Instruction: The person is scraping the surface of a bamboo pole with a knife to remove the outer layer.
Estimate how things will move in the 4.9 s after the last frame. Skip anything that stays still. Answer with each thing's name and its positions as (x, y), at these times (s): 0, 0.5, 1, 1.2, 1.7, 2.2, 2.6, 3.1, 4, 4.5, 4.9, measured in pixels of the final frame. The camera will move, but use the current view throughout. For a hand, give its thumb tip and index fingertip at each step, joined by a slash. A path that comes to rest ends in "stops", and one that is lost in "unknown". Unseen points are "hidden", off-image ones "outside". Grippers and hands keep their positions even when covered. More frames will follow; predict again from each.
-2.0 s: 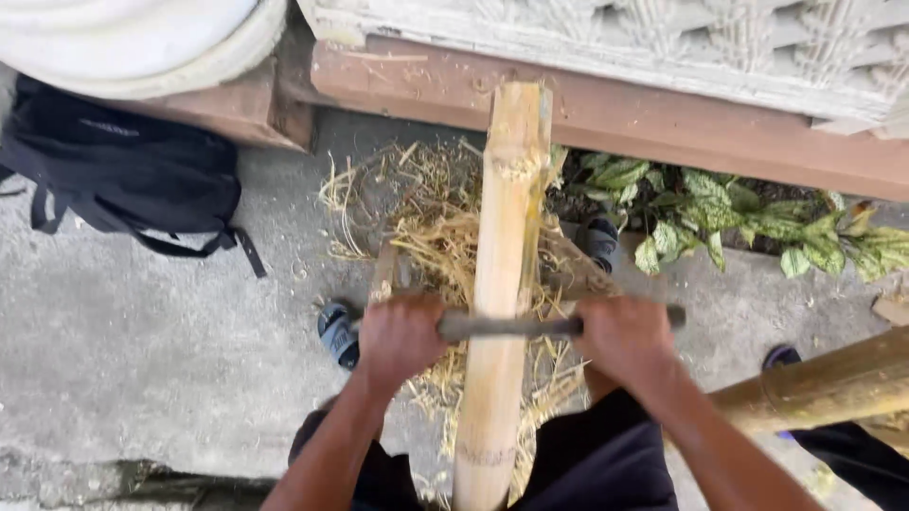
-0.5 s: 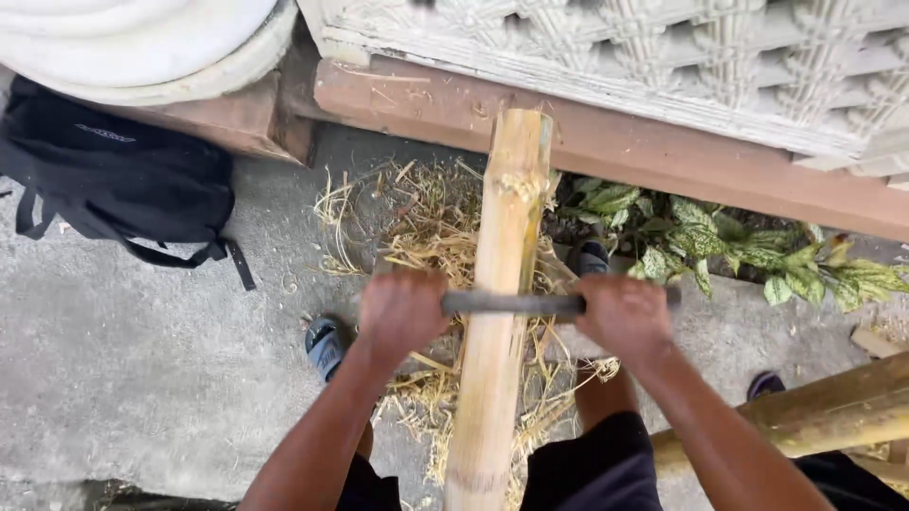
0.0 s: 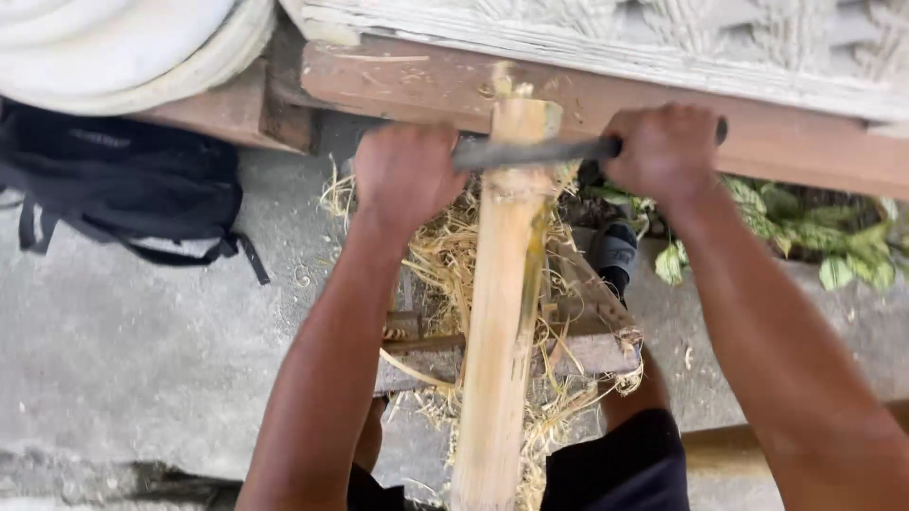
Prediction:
long dark metal knife: (533, 152) (521, 351) (512, 276) (514, 336) (515, 257) (512, 373) (514, 266) (515, 389) (516, 467) (540, 309) (521, 456)
left hand: (460, 167)/(440, 155) (465, 366)/(442, 342) (465, 278)/(437, 274) (480, 335)/(449, 318) (475, 261)/(444, 243) (478, 377)/(452, 365) (480, 267)/(444, 254) (481, 388)/(450, 380) (485, 467)/(450, 449) (506, 305)/(469, 282) (489, 462)/(452, 445)
right hand: (613, 148)/(622, 147) (575, 357)/(593, 348) (550, 291)/(590, 309) (561, 354)/(594, 361) (555, 276)/(607, 291) (554, 396)/(594, 412) (557, 279)/(594, 299) (556, 411)/(589, 429) (548, 482)/(583, 488) (574, 325)/(607, 335) (553, 467)/(584, 475)

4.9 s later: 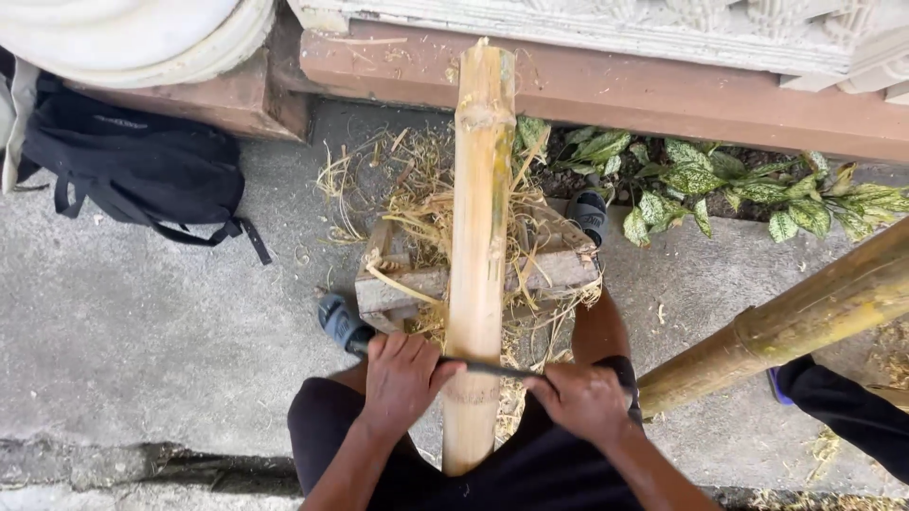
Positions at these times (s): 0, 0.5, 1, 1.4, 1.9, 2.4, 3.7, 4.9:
long dark metal knife: (497, 369) (511, 127) (505, 294) (504, 327) (498, 180) (500, 409) (507, 384) (513, 401)
left hand: (465, 369)/(434, 363) (484, 114)/(448, 111) (474, 296)/(441, 292) (474, 328)/(444, 325) (467, 170)/(436, 172) (473, 408)/(442, 402) (487, 387)/(457, 379) (485, 400)/(456, 397)
right hand: (527, 378)/(559, 388) (545, 148)/(571, 166) (536, 308)/(563, 316) (539, 339)/(573, 356) (534, 191)/(567, 209) (531, 416)/(567, 424) (537, 395)/(567, 401) (542, 406)/(574, 412)

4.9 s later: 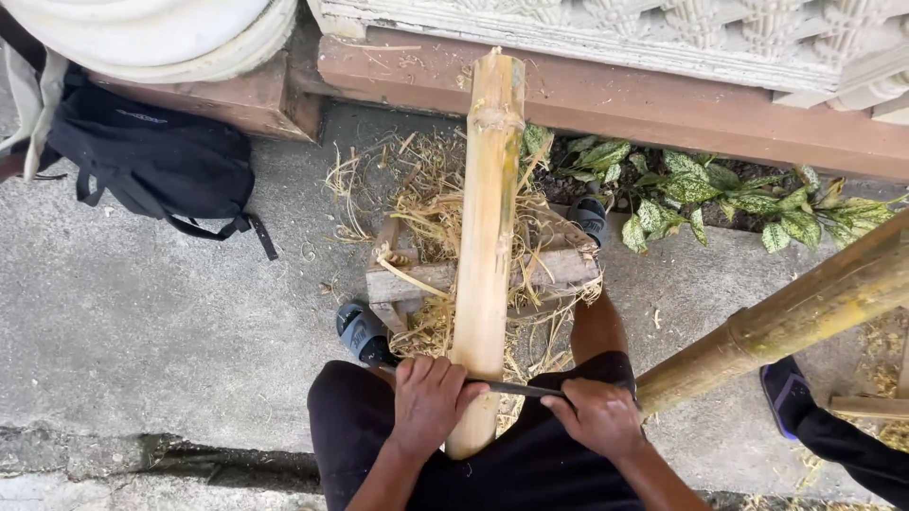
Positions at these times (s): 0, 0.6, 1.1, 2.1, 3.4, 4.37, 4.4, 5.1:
long dark metal knife: (514, 389) (523, 139) (507, 393) (499, 306) (507, 319) (507, 260) (508, 286) (510, 158)
left hand: (487, 386)/(459, 383) (497, 137)/(464, 132) (482, 395)/(452, 388) (465, 304)/(441, 296) (481, 321)/(445, 320) (478, 258)/(446, 259) (477, 282)/(445, 285) (486, 149)/(453, 149)
right hand: (543, 395)/(574, 401) (556, 155)/(586, 171) (542, 405)/(576, 412) (530, 320)/(566, 332) (542, 336)/(574, 345) (540, 275)/(566, 291) (539, 300)/(565, 315) (544, 171)/(572, 197)

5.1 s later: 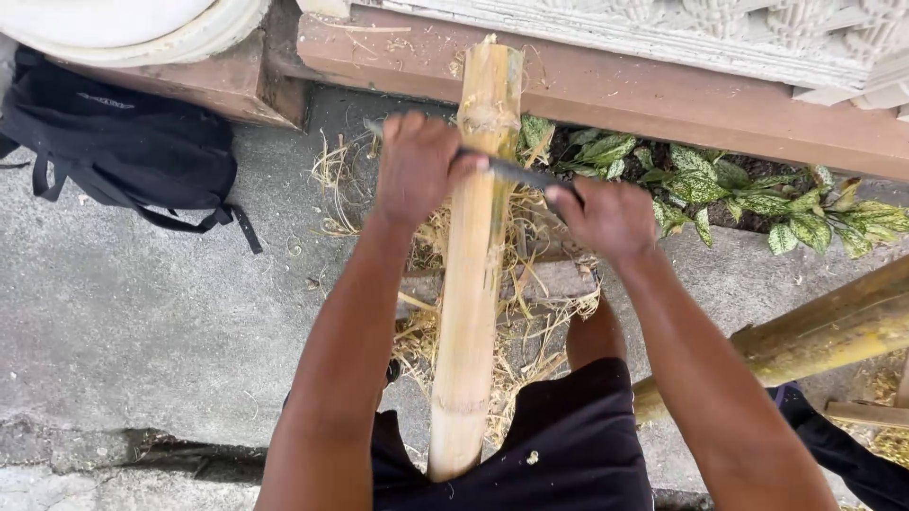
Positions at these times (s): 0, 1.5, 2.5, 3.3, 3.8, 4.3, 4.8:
long dark metal knife: (514, 172) (505, 265) (500, 160) (504, 272) (479, 248) (491, 357) (504, 139)
left hand: (488, 164)/(451, 160) (471, 265)/(438, 258) (466, 155)/(432, 146) (470, 262)/(439, 277) (446, 254)/(416, 249) (456, 360)/(426, 348) (477, 135)/(436, 125)
right hand: (550, 188)/(578, 214) (539, 281)/(556, 250) (542, 174)/(572, 192) (544, 287)/(582, 299) (520, 269)/(560, 275) (521, 371)/(554, 384) (543, 162)/(573, 182)

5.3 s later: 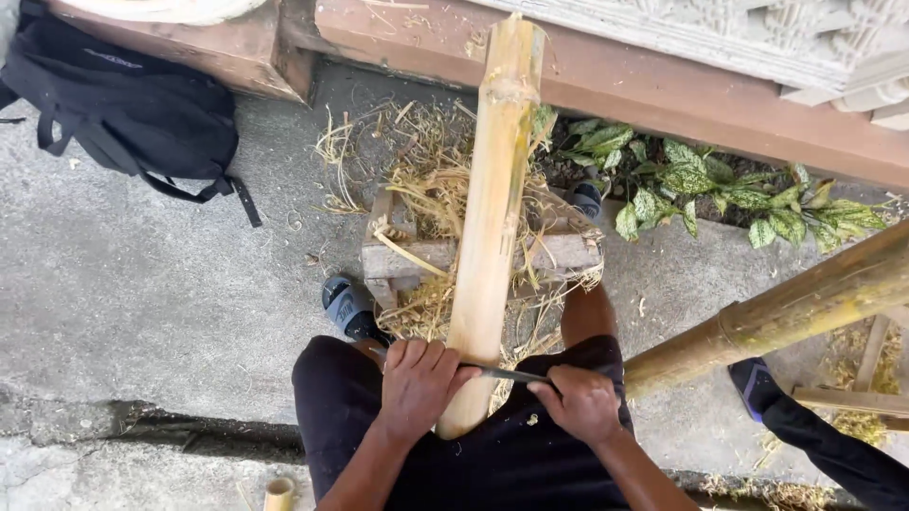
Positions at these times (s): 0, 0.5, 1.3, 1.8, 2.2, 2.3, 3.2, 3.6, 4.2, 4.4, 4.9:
long dark metal knife: (506, 373) (525, 190) (508, 396) (505, 218) (503, 291) (499, 330) (507, 313) (532, 267) (543, 250) (529, 334) (530, 257)
left hand: (477, 370)/(449, 365) (503, 181)/(469, 181) (480, 400)/(455, 385) (477, 213)/(448, 203) (473, 289)/(447, 273) (469, 329)/(439, 327) (482, 312)/(454, 300) (507, 258)/(479, 253) (518, 248)/(487, 236) (504, 328)/(479, 312) (506, 245)/(473, 226)
right hand: (529, 383)/(558, 391) (555, 210)/(584, 229) (533, 408)/(559, 417) (532, 234)/(559, 241) (529, 301)/(560, 311) (529, 339)/(557, 351) (534, 329)/(556, 337) (565, 288)/(589, 305) (572, 280)/(601, 307) (560, 364)/(589, 386) (557, 283)/(589, 309)

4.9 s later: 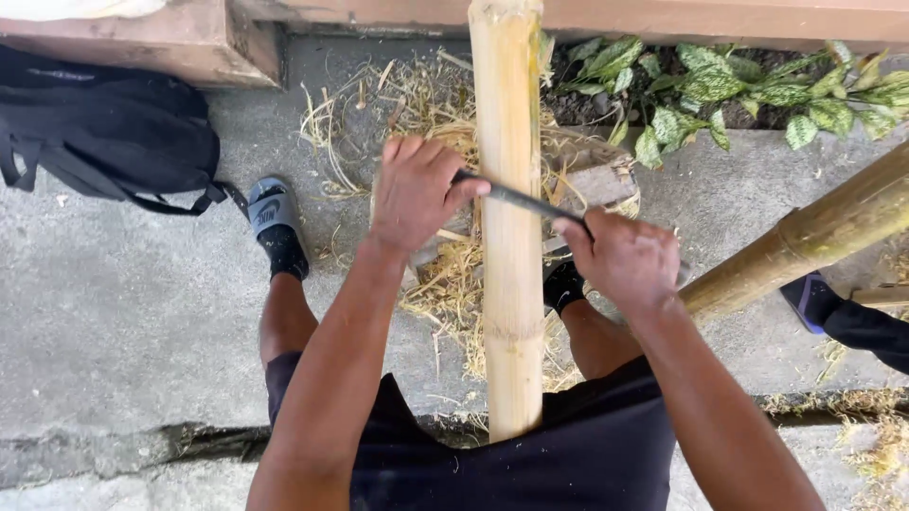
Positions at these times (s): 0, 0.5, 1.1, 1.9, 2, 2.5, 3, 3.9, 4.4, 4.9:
long dark metal knife: (525, 202) (545, 320) (559, 343) (541, 350) (546, 341) (546, 327) (513, 189) (522, 242) (519, 168) (546, 379)
left hand: (494, 193)/(456, 180) (511, 317)/(481, 310) (530, 340)/(499, 326) (502, 340)/(471, 332) (509, 333)/(475, 324) (513, 327)/(482, 314) (477, 188)/(443, 183) (488, 242)/(457, 236) (486, 172)/(452, 169) (509, 380)/(480, 369)
right hand: (561, 226)/(603, 248) (586, 341)/(623, 355) (603, 364)/(635, 382) (574, 360)/(606, 366) (579, 358)/(608, 356) (584, 345)/(616, 357) (549, 210)/(579, 222) (561, 258)/(597, 271) (560, 185)/(599, 202) (583, 381)/(621, 393)

